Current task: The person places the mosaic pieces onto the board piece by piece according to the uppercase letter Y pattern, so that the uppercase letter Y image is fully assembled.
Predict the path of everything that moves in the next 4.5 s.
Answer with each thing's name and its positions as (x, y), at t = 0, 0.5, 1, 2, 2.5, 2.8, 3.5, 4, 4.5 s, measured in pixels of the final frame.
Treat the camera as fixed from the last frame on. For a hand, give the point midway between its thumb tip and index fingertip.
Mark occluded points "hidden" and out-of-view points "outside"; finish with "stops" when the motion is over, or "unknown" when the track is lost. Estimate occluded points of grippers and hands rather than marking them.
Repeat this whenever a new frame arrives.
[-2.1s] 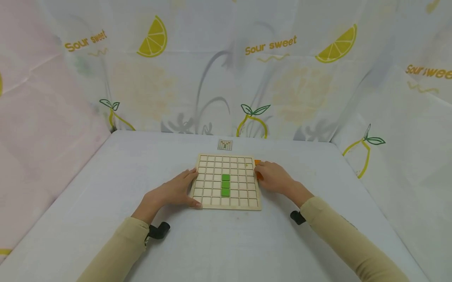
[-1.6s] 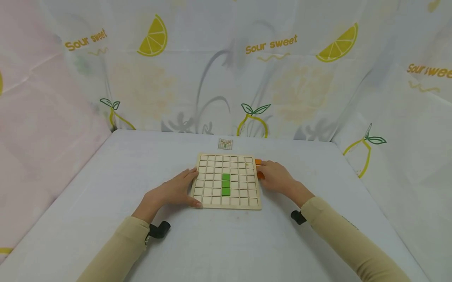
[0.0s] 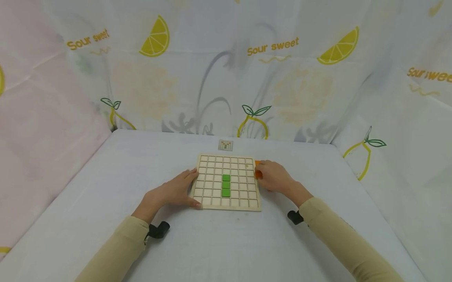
orange square mosaic tile: (258, 174) (253, 171) (249, 170) (235, 167) (231, 167) (229, 167) (221, 163) (216, 162) (212, 163)
right hand: (254, 176) (249, 173) (244, 171) (229, 169) (226, 169) (225, 168) (216, 165) (211, 164) (207, 164)

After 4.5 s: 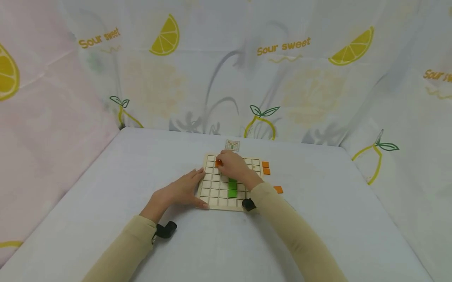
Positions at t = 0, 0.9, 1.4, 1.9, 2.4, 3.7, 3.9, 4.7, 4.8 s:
right hand: (214, 164) (213, 165) (214, 166) (215, 168) (217, 169) (235, 173) (238, 172) (250, 176) (251, 178)

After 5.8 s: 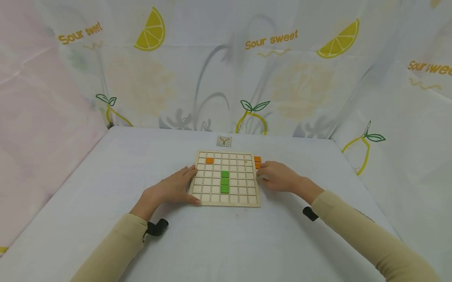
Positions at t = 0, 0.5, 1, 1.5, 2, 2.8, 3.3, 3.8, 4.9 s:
orange square mosaic tile: (271, 184) (271, 184) (271, 184) (271, 182) (269, 181) (259, 177) (253, 176) (247, 171) (235, 165)
right hand: (257, 179) (261, 181) (262, 183) (264, 184) (264, 183) (254, 178) (249, 177) (241, 172) (230, 167)

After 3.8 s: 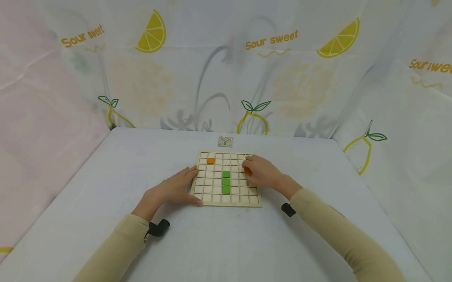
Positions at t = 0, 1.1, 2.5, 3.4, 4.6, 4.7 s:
orange square mosaic tile: (248, 171) (236, 165) (224, 164) (219, 166) stops
right hand: (242, 172) (231, 167) (218, 166) (214, 167) stops

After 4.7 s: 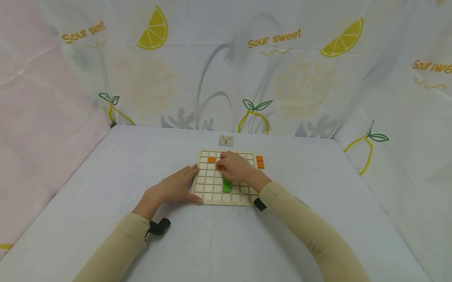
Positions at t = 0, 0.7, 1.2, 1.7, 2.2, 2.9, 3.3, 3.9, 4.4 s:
right hand: (216, 168) (222, 170) (226, 169) (234, 170) (243, 168) (251, 165) (255, 167) stops

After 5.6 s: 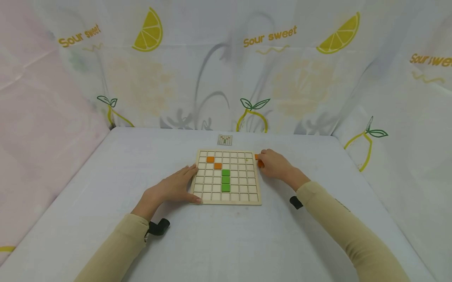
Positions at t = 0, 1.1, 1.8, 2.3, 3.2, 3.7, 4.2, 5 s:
orange square mosaic tile: (261, 164) (251, 164) (245, 164) (239, 165) (235, 166) stops
right hand: (256, 163) (247, 165) (241, 165) (235, 166) (231, 166) (230, 167) (231, 167) (241, 165)

